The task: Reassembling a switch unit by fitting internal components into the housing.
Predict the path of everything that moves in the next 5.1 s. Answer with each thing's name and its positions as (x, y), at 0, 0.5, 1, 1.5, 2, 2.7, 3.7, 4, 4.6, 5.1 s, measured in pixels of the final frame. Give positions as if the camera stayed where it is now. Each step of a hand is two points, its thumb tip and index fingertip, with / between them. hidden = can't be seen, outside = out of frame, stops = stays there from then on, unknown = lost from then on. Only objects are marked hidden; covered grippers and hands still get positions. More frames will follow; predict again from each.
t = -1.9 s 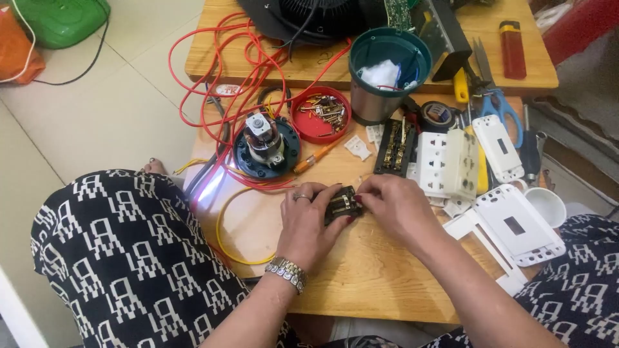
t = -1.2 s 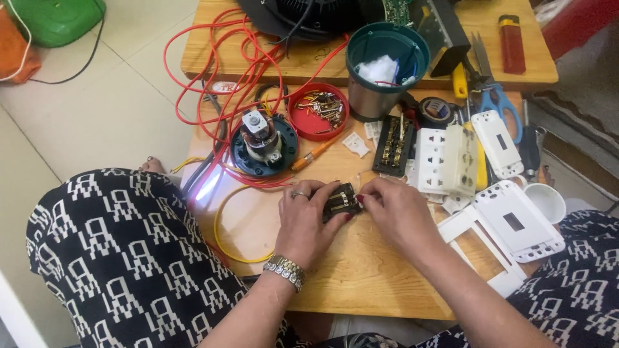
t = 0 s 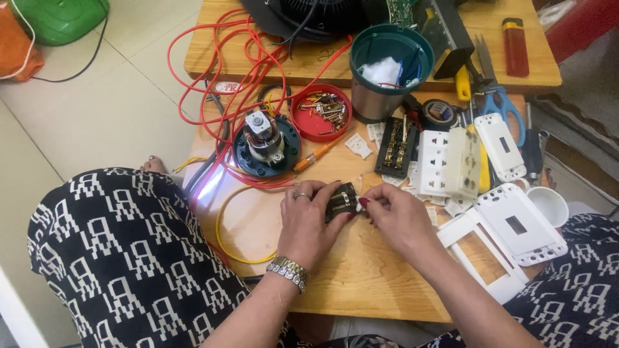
black switch housing with brass contacts: (334, 202) (333, 201) (333, 202) (331, 202) (333, 197) (345, 207) (343, 203) (344, 200) (341, 192) (340, 190)
small white wad: (360, 206) (363, 207) (352, 207) (356, 207) (370, 204) (360, 184) (353, 198) (353, 191) (360, 207) (360, 208)
left hand: (347, 218)/(337, 184) (348, 217)/(336, 183) (344, 219)/(337, 181) (342, 220)/(339, 170) (348, 215)/(336, 170) (363, 244)/(332, 182) (358, 237)/(325, 169) (354, 236)/(325, 165) (356, 229)/(318, 163) (362, 227)/(315, 163)
right hand: (369, 207)/(364, 205) (370, 209)/(366, 207) (355, 215)/(357, 214) (363, 213)/(363, 211) (372, 209)/(374, 208) (368, 192)/(364, 183) (362, 203)/(357, 198) (362, 195)/(358, 192) (370, 211)/(365, 209) (366, 215)/(368, 212)

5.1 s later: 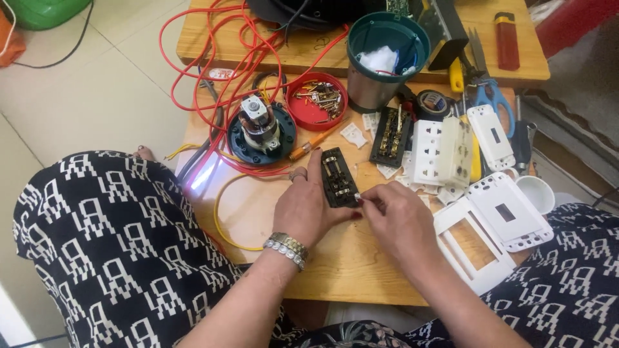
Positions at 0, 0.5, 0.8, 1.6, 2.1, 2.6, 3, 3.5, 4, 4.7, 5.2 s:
small white wad: (358, 196) (359, 177) (360, 183) (356, 189) (362, 183) (371, 192) (366, 186) (361, 187) (360, 187) (364, 187) (365, 187)
left hand: (359, 215)/(314, 150) (343, 200)/(302, 157) (338, 195)/(314, 146) (333, 185)/(314, 146) (334, 188)/(312, 146) (340, 198)/(312, 165) (339, 208)/(315, 167) (340, 209)/(320, 175) stops
right hand: (363, 203)/(365, 201) (367, 185)/(367, 182) (373, 190)/(362, 183) (358, 195)/(359, 193) (365, 190)/(365, 188) (378, 199)/(377, 192) (371, 190)/(371, 188) (363, 191)/(364, 186) (366, 193)/(362, 189) (368, 195)/(369, 188) (372, 193)/(368, 186)

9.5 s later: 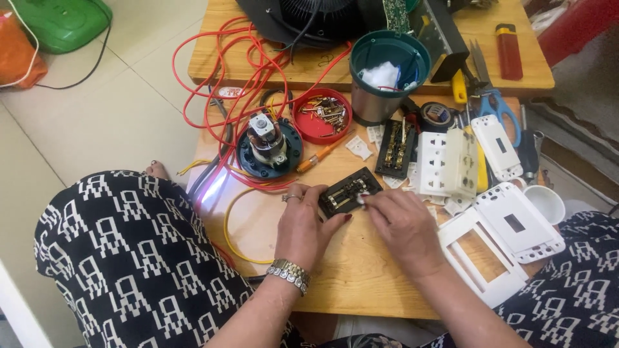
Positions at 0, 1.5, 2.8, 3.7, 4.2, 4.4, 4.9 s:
small white wad: (362, 197) (357, 203) (360, 201) (351, 207) stops
right hand: (371, 206)/(366, 202) (363, 212)/(358, 208) (361, 213)/(359, 209) (354, 218)/(351, 213) (356, 212)/(351, 208) (358, 210)/(354, 204) (355, 212)/(352, 209)

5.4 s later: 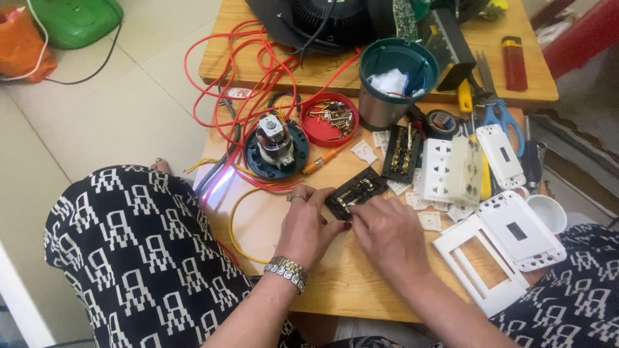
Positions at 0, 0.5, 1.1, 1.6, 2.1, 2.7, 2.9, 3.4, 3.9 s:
black switch housing with brass contacts: (356, 193) (356, 193) (355, 192) (354, 192) (360, 206) stops
small white wad: (350, 207) (351, 205) (350, 206) (374, 204) (376, 184) (378, 210) (373, 209) (366, 212) (373, 211)
left hand: (344, 227)/(330, 191) (345, 227)/(330, 190) (346, 226)/(330, 190) (345, 226)/(329, 191) (351, 228)/(340, 174) (359, 225)/(333, 186) (353, 227)/(334, 190) (352, 226)/(334, 195) (354, 229)/(335, 199)
right hand: (355, 216)/(352, 212) (356, 216)/(353, 212) (358, 217)/(353, 212) (379, 210)/(375, 205) (381, 194)/(377, 183) (386, 219)/(382, 210) (383, 214)/(378, 209) (373, 219)/(369, 215) (382, 218)/(379, 213)

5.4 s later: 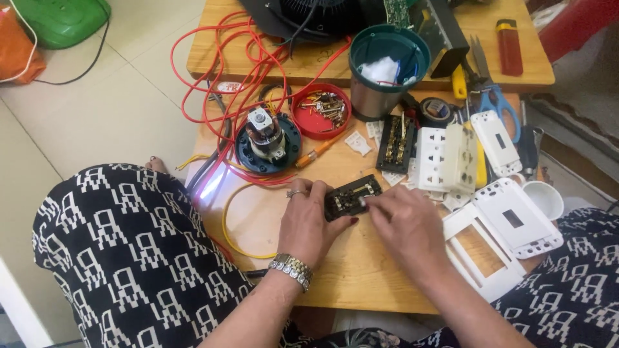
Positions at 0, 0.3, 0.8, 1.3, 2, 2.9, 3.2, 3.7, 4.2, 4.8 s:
small white wad: (364, 200) (365, 200) (377, 202) (368, 202) (367, 190) (369, 194) (366, 197) (370, 196) (363, 202) (363, 207)

